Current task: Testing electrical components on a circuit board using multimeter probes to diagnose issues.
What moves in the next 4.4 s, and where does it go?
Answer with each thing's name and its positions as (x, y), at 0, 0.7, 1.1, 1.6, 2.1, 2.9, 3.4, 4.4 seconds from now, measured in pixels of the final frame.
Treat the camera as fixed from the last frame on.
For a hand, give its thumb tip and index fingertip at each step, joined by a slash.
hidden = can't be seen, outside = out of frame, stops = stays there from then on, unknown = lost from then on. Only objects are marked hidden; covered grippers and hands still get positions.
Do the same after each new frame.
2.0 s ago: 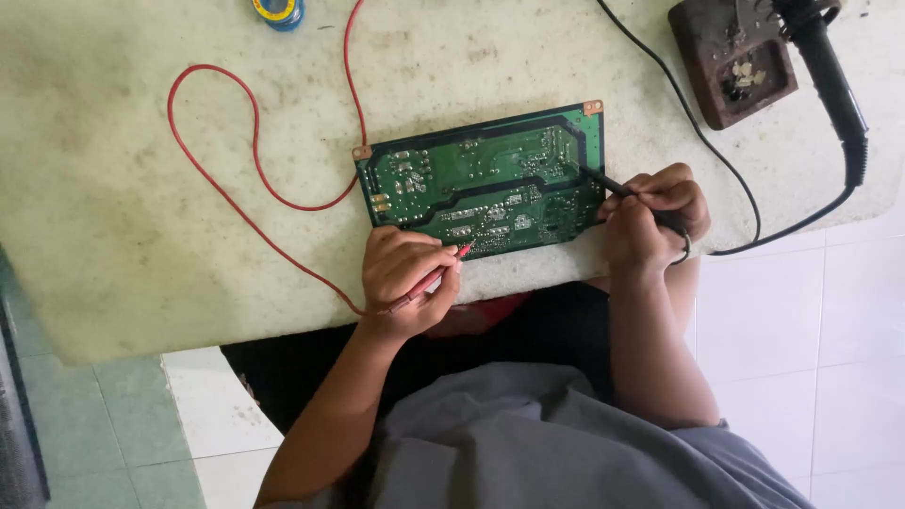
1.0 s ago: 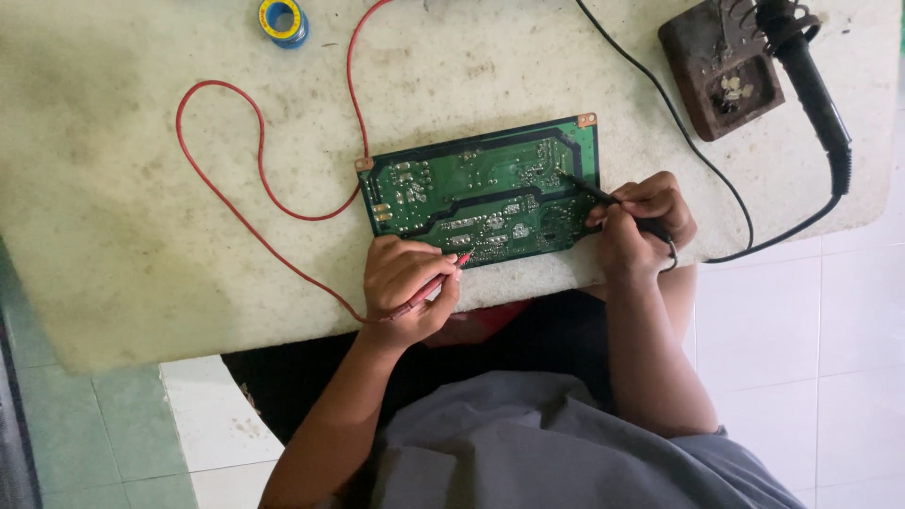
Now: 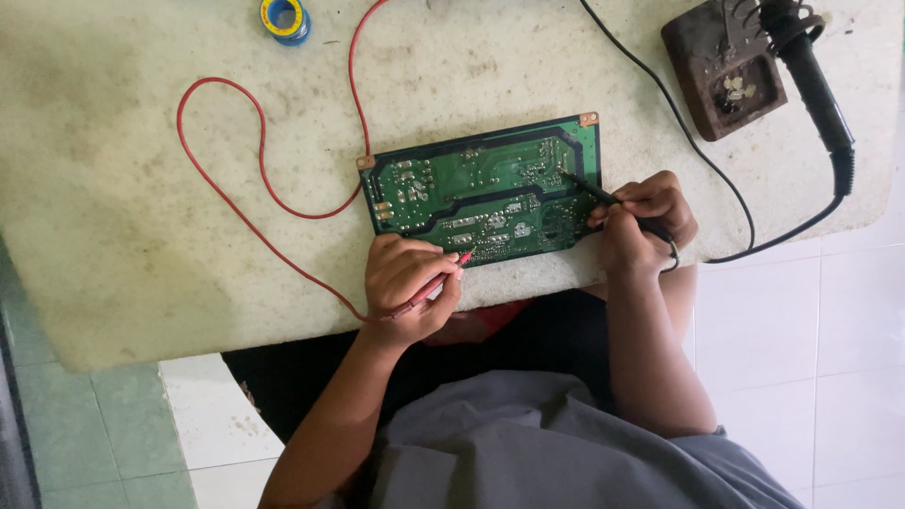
red multimeter probe: (430, 287) (410, 278) (393, 245) (399, 263) (397, 290) (402, 288) (414, 283) (417, 283)
black multimeter probe: (614, 202) (613, 203) (613, 204) (602, 219) (521, 254) stops
left hand: (456, 264)/(456, 273) (436, 259)/(435, 264) (417, 233)/(410, 227) (429, 247)/(420, 248) (430, 278)/(421, 278) (431, 271)/(429, 276) (441, 263)/(439, 267) (441, 262)/(441, 264)
right hand: (608, 200)/(628, 220) (611, 199)/(628, 220) (609, 202)/(629, 221) (591, 216)/(611, 233) (516, 253)/(537, 268) (511, 251)/(531, 266) stops

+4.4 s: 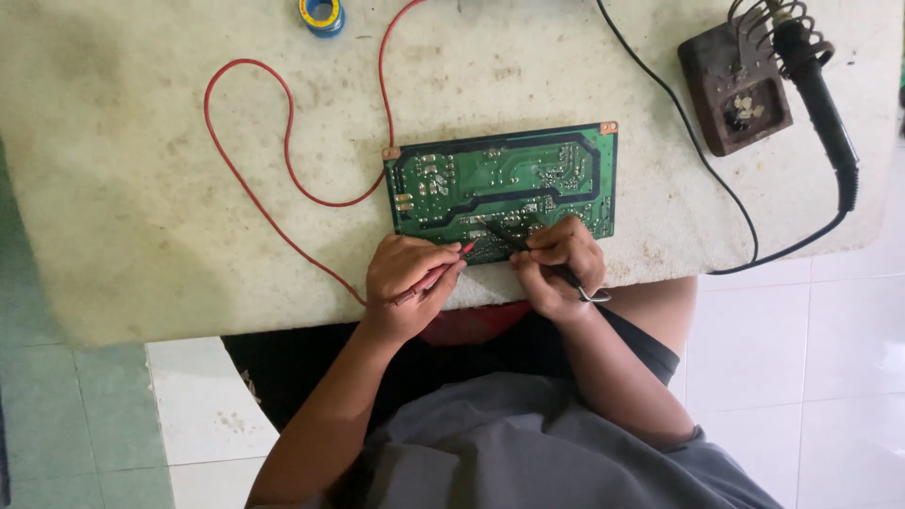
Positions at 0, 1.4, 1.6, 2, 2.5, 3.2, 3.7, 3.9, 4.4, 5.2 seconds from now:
red multimeter probe: (436, 274) (411, 223) stops
black multimeter probe: (534, 256) (536, 256) (535, 255) (535, 254) (551, 209) (514, 211) (512, 208) (512, 207) (512, 208) (509, 199)
left hand: (460, 256)/(461, 257) (435, 207)/(428, 207) (442, 205)/(433, 204) stops
right hand: (523, 251)/(540, 263) (525, 250)/(540, 262) (526, 248)/(540, 261) (525, 249)/(539, 262) (538, 209)/(553, 218) (506, 212)/(515, 220) (503, 209)/(511, 216) (503, 209)/(511, 216) (504, 207)/(510, 216) (499, 200)/(505, 205)

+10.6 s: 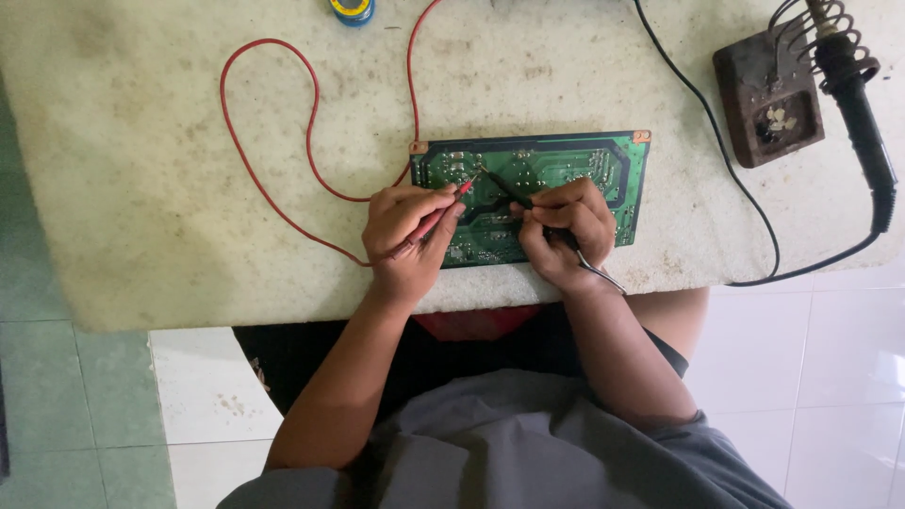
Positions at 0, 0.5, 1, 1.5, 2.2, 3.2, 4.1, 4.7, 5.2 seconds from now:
left hand: (462, 202)/(455, 196) (466, 202)/(459, 194) (464, 201)/(455, 192) (464, 200)/(455, 193) (464, 200)/(455, 193) (444, 197)/(435, 194) stops
right hand: (527, 209)/(534, 218) (527, 209)/(536, 218) (528, 208)/(536, 217) (542, 222)/(554, 232) (530, 217)/(541, 227) stops

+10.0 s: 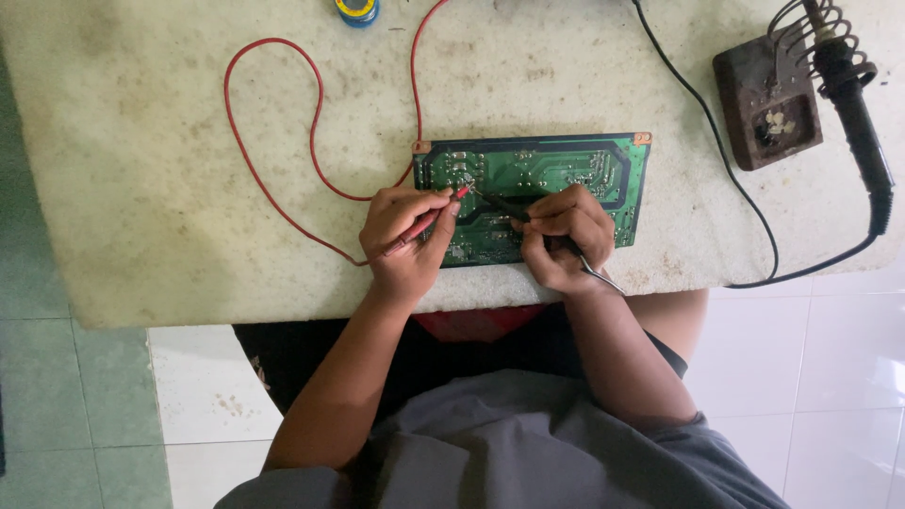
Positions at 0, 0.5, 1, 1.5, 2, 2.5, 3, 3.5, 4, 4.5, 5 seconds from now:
red multimeter probe: (428, 219) (429, 219) (429, 219) (428, 219) (428, 219) (427, 218) (425, 218) (442, 232) (484, 231) stops
black multimeter probe: (530, 221) (531, 220) (530, 221) (530, 220) (532, 220) (546, 218) (624, 223) (601, 230) (578, 240) (571, 237) (570, 237)
left hand: (454, 204)/(446, 199) (455, 204)/(447, 199) (455, 204)/(447, 199) (457, 204)/(449, 199) (457, 201)/(447, 200) (457, 202)/(447, 197) (456, 200)/(446, 195) (471, 217)/(464, 215) (510, 215)/(507, 212) stops
right hand: (530, 222)/(535, 229) (529, 222)/(536, 229) (529, 220)/(536, 229) (529, 220)/(537, 229) (531, 220)/(539, 229) (538, 220)/(552, 228) (617, 223)/(638, 234) (586, 233)/(601, 243) (568, 239)/(578, 248) stops

